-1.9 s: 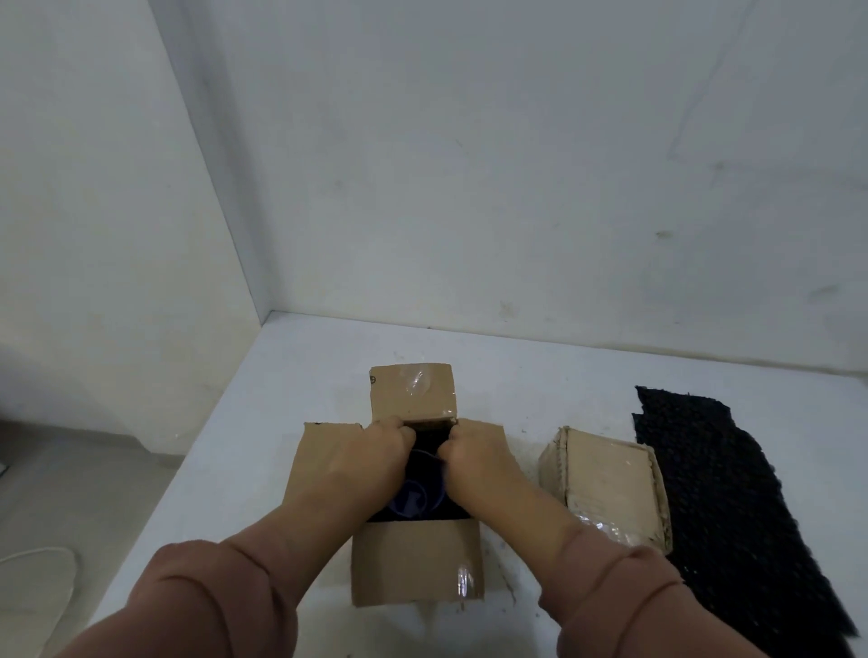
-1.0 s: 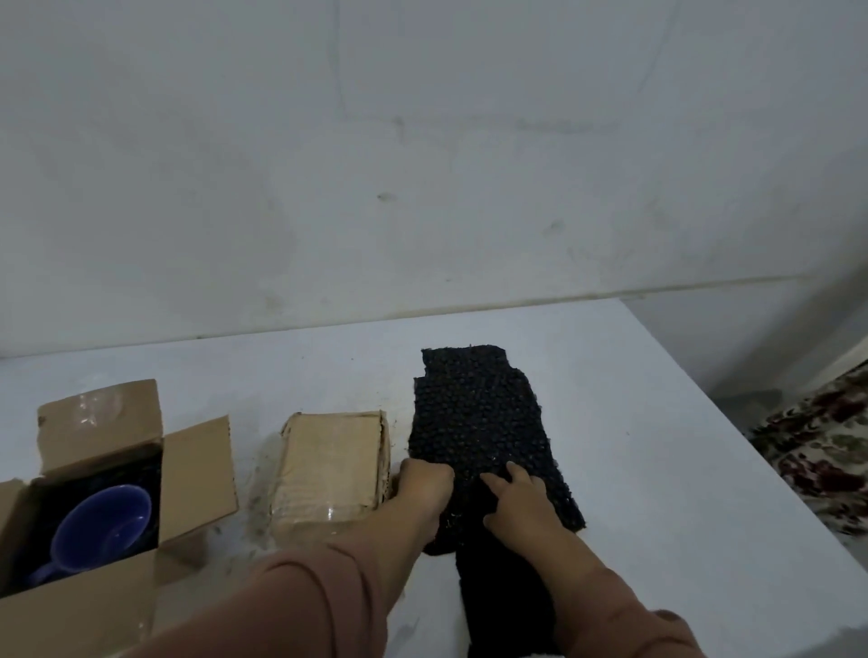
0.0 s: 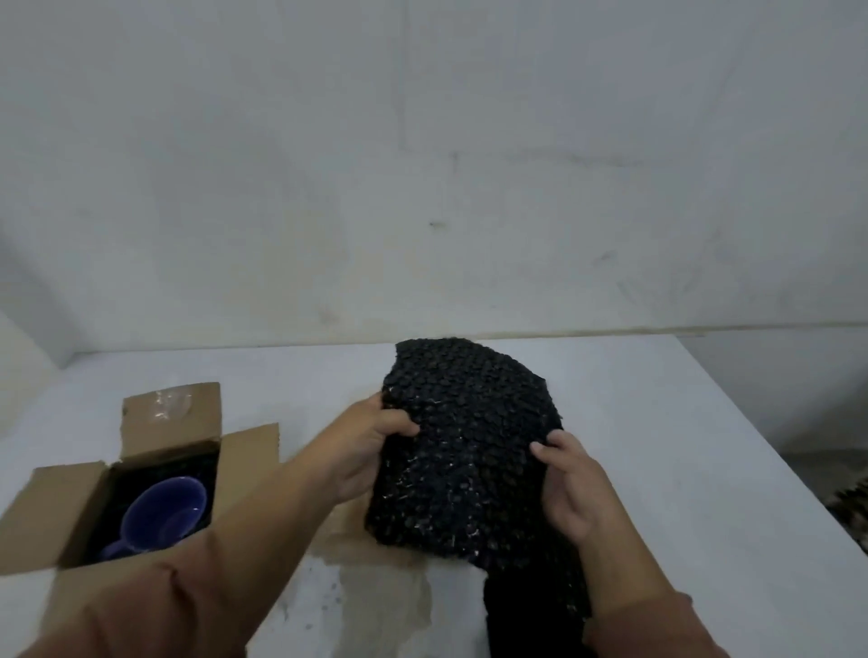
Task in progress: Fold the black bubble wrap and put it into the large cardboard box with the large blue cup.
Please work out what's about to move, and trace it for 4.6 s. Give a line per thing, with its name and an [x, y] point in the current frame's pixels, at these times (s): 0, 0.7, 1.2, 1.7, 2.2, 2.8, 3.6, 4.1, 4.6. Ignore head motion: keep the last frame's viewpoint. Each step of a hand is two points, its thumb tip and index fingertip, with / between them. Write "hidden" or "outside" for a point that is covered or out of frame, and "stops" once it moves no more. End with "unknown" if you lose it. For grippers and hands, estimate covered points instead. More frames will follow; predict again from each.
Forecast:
short black bubble wrap sheet: [465, 452] [194, 423] [113, 433] [113, 377] [147, 497] [159, 506] [145, 520] stops
long black bubble wrap sheet: [532, 604] [532, 604] [532, 604] [532, 604] [532, 604] [532, 604] [510, 526] [537, 525] [395, 471]
left hand: [419, 433]/[432, 402] [142, 436]/[151, 403] [65, 396]/[72, 406] [26, 400]/[35, 433] [105, 519]/[121, 492] [121, 540]/[141, 481] [460, 527]/[482, 509] [524, 503]/[520, 503] [362, 381]/[338, 335]
right hand: [524, 447]/[538, 437] [185, 364]/[171, 361] [155, 425]/[157, 407] [148, 397]/[156, 407] [199, 497]/[182, 480] [208, 504]/[196, 454] [546, 510]/[555, 493] [572, 534]/[561, 515] [458, 396]/[474, 375]

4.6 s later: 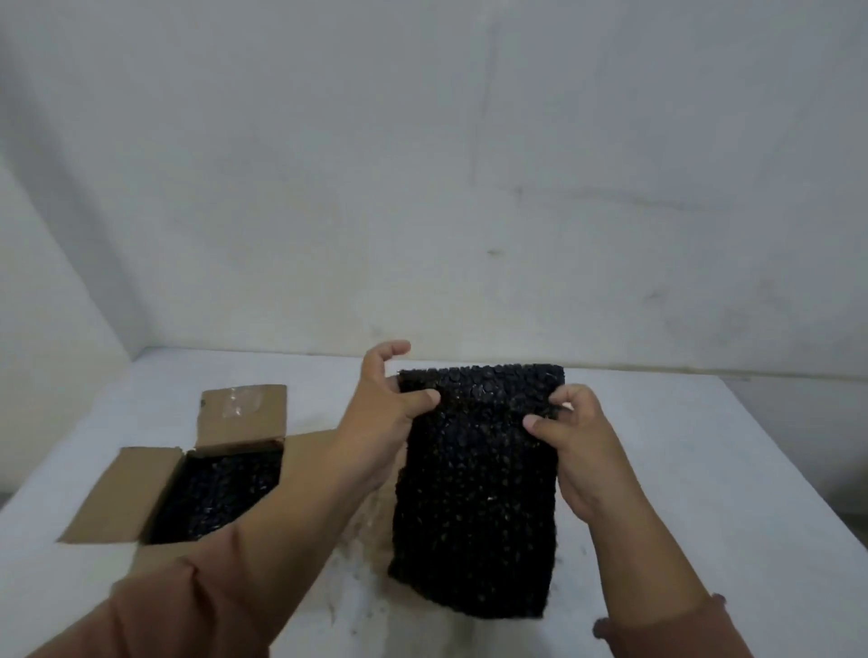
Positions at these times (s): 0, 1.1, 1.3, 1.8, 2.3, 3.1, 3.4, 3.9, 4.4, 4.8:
long black bubble wrap sheet: [477, 482] [178, 399] [177, 434] [213, 496] [207, 490] [220, 490] [235, 492] stops
left hand: [434, 396]/[418, 351] [155, 432]/[181, 379] [147, 414]/[145, 410] [163, 484]/[197, 452] [164, 506]/[199, 473] [163, 512]/[190, 473] [188, 497]/[219, 473] [187, 508]/[205, 468] [172, 492]/[196, 466] [175, 499]/[200, 475]
right hand: [522, 418]/[542, 398] [265, 415]/[250, 392] [287, 418]/[250, 408] [289, 461]/[267, 450] [252, 507]/[260, 446] [265, 512]/[281, 466] [270, 499]/[282, 477] [275, 507]/[279, 472] [274, 510]/[281, 474] [275, 502]/[281, 477]

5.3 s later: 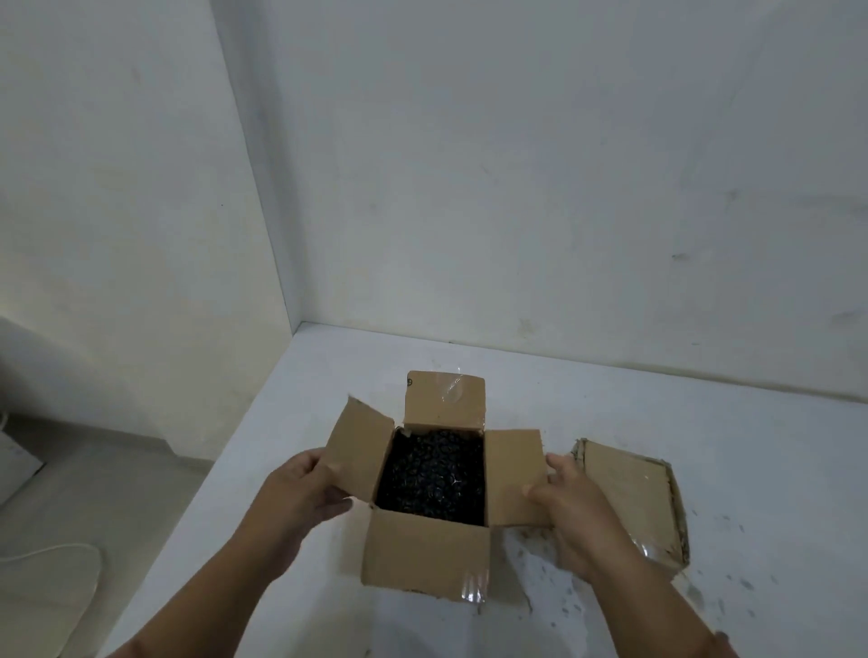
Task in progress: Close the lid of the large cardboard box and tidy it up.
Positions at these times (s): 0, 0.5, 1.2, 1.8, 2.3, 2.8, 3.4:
large cardboard box with flaps: [431, 499] [433, 501] [440, 483] [436, 485] [439, 481] [437, 479] [440, 490]
left hand: [338, 466]/[346, 456] [371, 535]/[395, 470] [397, 474]/[402, 442] [388, 477]/[416, 443] [438, 474]/[422, 463] [423, 473]/[418, 462] [401, 466]/[419, 452]
right hand: [522, 484]/[521, 453] [489, 538]/[464, 498] [471, 424]/[505, 395] [460, 483]/[451, 471] [434, 475]/[457, 465] [449, 480]/[457, 463] [471, 469]/[458, 451]

